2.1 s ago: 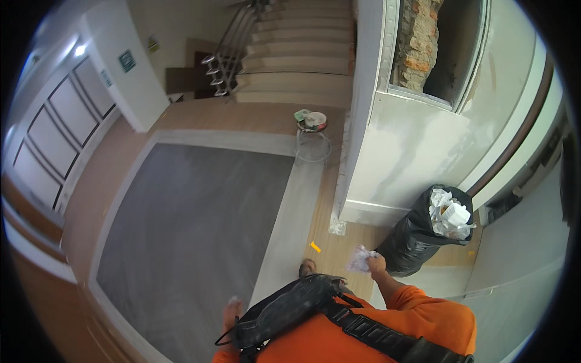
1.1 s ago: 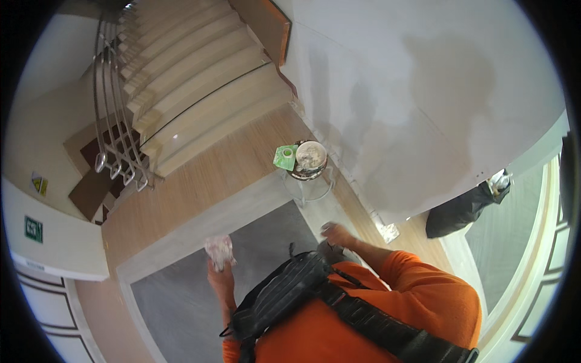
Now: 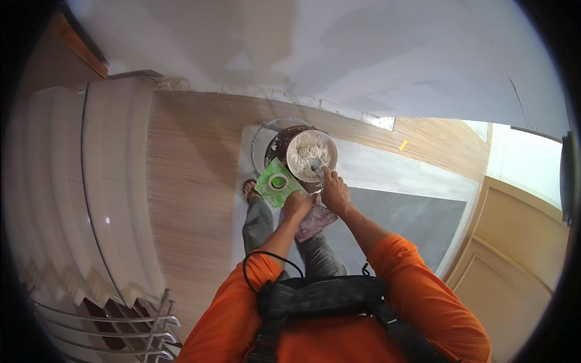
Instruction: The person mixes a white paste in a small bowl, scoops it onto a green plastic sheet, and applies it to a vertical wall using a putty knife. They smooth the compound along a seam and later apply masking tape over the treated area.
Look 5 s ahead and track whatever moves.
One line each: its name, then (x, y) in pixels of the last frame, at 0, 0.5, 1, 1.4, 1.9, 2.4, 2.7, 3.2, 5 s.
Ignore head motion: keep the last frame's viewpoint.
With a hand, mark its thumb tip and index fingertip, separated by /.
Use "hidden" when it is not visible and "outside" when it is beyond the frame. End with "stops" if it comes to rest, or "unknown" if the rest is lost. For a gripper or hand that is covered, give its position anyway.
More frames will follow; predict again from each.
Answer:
pink plastic scraper: (314, 221) (322, 212) (316, 210) (317, 211) (320, 209) (313, 206) (312, 212) (305, 208) (323, 220)
bowl of white paste: (311, 156) (314, 161) (311, 159) (313, 161) (313, 162) (313, 161) (317, 170) (312, 164) (314, 165)
metal putty knife: (320, 172) (331, 161) (315, 161) (325, 165) (339, 169) (319, 166) (332, 172) (323, 162) (334, 171)
left hand: (314, 193)/(301, 194) (314, 184)/(309, 189) (305, 182)/(299, 184) (304, 182)/(297, 183) (300, 181)/(294, 182) (295, 178)/(288, 176) (295, 182)/(286, 180) (293, 173)/(285, 172) (313, 189)/(307, 189)
right hand: (323, 189)/(325, 170) (336, 165)/(332, 163) (319, 172)/(321, 170) (334, 175)/(325, 164) (343, 173)/(339, 166) (324, 177)/(319, 164) (342, 180)/(335, 171) (335, 168)/(326, 158) (340, 177)/(339, 170)

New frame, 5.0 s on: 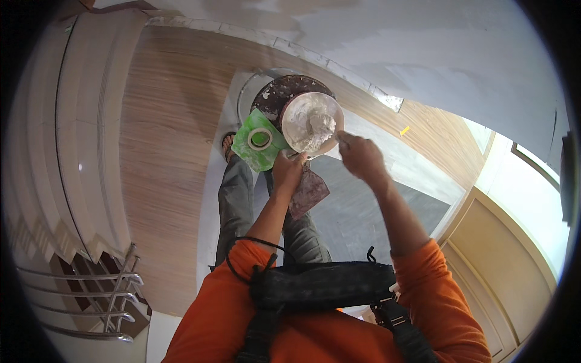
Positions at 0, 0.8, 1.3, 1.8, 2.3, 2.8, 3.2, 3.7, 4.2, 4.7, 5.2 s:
pink plastic scraper: (309, 191) (310, 188) (308, 188) (312, 187) (316, 186) (309, 190) (297, 180) (285, 199) (247, 177) (292, 202) (314, 194)
green plastic sheet: (258, 142) (258, 142) (258, 142) (258, 142) (258, 142) (258, 142) (258, 142) (258, 142) (269, 133) (273, 111) (273, 111)
bowl of white paste: (312, 124) (313, 123) (314, 123) (322, 126) (322, 126) (323, 128) (336, 133) (334, 132) (334, 133) (328, 132) (331, 139)
metal putty knife: (337, 137) (327, 111) (336, 142) (334, 128) (344, 133) (319, 131) (332, 139) (330, 140) (328, 141) (323, 137) (340, 148)
roll of masking tape: (260, 139) (260, 139) (260, 139) (260, 139) (260, 139) (260, 139) (260, 139) (260, 139) (267, 134) (275, 109) (275, 109)
left hand: (304, 154)/(297, 152) (303, 152)/(292, 150) (304, 152)/(292, 149) (303, 151)/(287, 143) (303, 150)/(287, 135) (306, 150)/(291, 132) (313, 144)/(305, 123) (292, 156)/(285, 150) (253, 136)/(237, 132) (311, 163)/(300, 162) (309, 156)/(299, 152)
right hand: (341, 145)/(340, 137) (333, 113)/(331, 117) (343, 152)/(341, 144) (343, 131)/(337, 129) (355, 138)/(350, 136) (326, 145)/(318, 132) (338, 155)/(334, 138) (335, 156)/(332, 141) (332, 158)/(329, 141) (324, 152)/(323, 136) (340, 153)/(338, 141)

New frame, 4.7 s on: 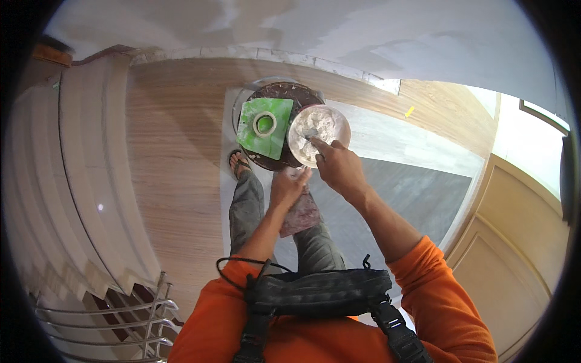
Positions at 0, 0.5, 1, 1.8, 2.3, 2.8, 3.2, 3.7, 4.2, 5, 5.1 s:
pink plastic scraper: (300, 213) (322, 201) (303, 199) (302, 204) (302, 203) (302, 204) (306, 203) (303, 202) (303, 204) (309, 204) (309, 204)
metal putty knife: (315, 142) (334, 150) (324, 156) (332, 132) (335, 161) (339, 145) (322, 153) (315, 146) (324, 154) (340, 153) (339, 148)
left hand: (311, 170)/(301, 171) (309, 163)/(300, 161) (292, 157)/(281, 153) (294, 159)/(281, 141) (294, 158)/(280, 141) (289, 160)/(277, 142) (294, 160)/(281, 144) stops
right hand: (319, 157)/(315, 141) (336, 156)/(332, 142) (339, 169)/(327, 155) (338, 138)/(333, 131) (358, 177)/(336, 161) (352, 155)/(341, 141) (320, 162)/(321, 152) (323, 162)/(318, 145) (343, 164)/(321, 152) (341, 161)/(343, 147) (342, 158)/(343, 151)

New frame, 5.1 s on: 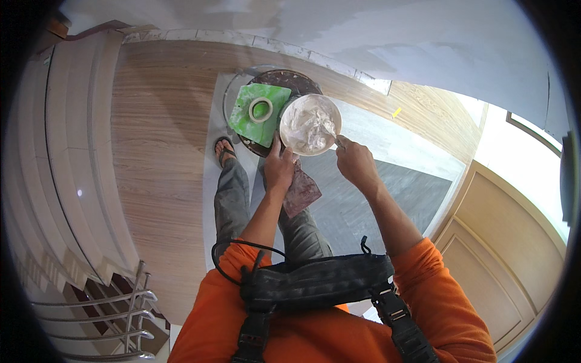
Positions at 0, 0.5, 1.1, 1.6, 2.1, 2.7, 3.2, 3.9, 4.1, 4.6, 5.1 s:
pink plastic scraper: (301, 191) (301, 192) (294, 194) (299, 190) (247, 193) (254, 138) (263, 139) stops
roll of masking tape: (261, 110) (261, 110) (261, 110) (261, 110) (261, 110) (280, 97) (283, 93) (225, 162) (222, 196) (246, 264) (173, 205)
left hand: (291, 146)/(276, 132) (293, 150)/(280, 133) (290, 148)/(277, 133) (289, 147)/(276, 131) (222, 164)/(230, 168) (220, 114)/(217, 117) (211, 156)/(204, 150) (233, 182)/(218, 139) (224, 210)/(222, 163) (239, 292)/(256, 220) (179, 196)/(189, 196)
right hand: (338, 149)/(338, 142) (339, 131)/(329, 136) (339, 164)/(325, 139) (348, 147)/(331, 128) (362, 119)/(366, 108) (283, 103)/(276, 84) (286, 93)/(281, 74) (228, 149)/(223, 141) (250, 168)/(243, 160) (279, 250)/(275, 229) (333, 199)/(332, 193)

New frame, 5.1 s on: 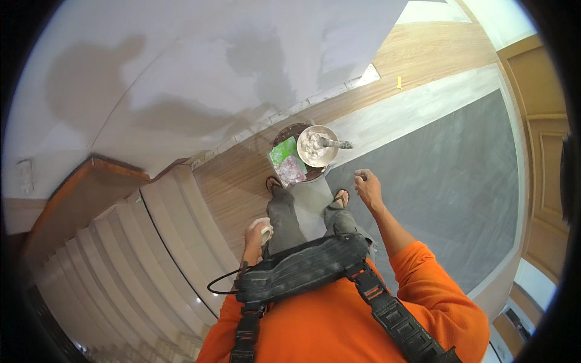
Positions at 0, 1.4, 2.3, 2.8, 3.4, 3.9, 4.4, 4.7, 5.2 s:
metal putty knife: (334, 143) (329, 153) (325, 151) (323, 161) (332, 163) (332, 147) (335, 161) (336, 158) (335, 165)
roll of masking tape: (263, 230) (282, 125) stops
left hand: (263, 222)/(270, 221) (302, 163)/(300, 162) (305, 155)/(304, 154) stops
right hand: (358, 176)/(357, 173) (331, 159)/(334, 154) (328, 162)/(324, 149) (327, 170)/(326, 160) (337, 170)/(333, 163) (338, 152)/(341, 154) (335, 166)/(335, 160) (338, 163)/(340, 160) (336, 161)/(332, 164)

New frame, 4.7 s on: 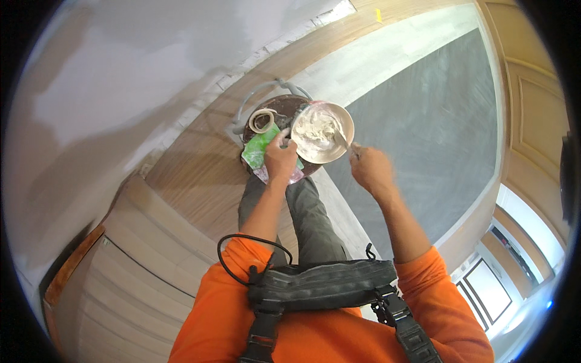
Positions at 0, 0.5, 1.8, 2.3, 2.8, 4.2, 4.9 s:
pink plastic scraper: (294, 174) (294, 174) (283, 169) (280, 196) (286, 178) (293, 160) (293, 160)
green plastic sheet: (259, 149) (259, 149) (263, 153) (265, 170) (257, 157) (241, 146) (298, 160)
metal putty knife: (346, 144) (345, 154) (338, 153) (334, 151) (332, 159) (339, 158) (352, 164)
left hand: (292, 142)/(288, 131) (292, 141)/(290, 132) (269, 175)/(260, 173) (262, 197)/(259, 185) (260, 188)/(259, 171) (227, 159)/(226, 155) (273, 159)/(283, 152)
right hand: (353, 155)/(353, 148) (350, 151)/(341, 154) (346, 172)/(343, 154) (334, 162)/(336, 144) (331, 168)/(348, 147) (339, 169)/(344, 152) (348, 176)/(353, 161)

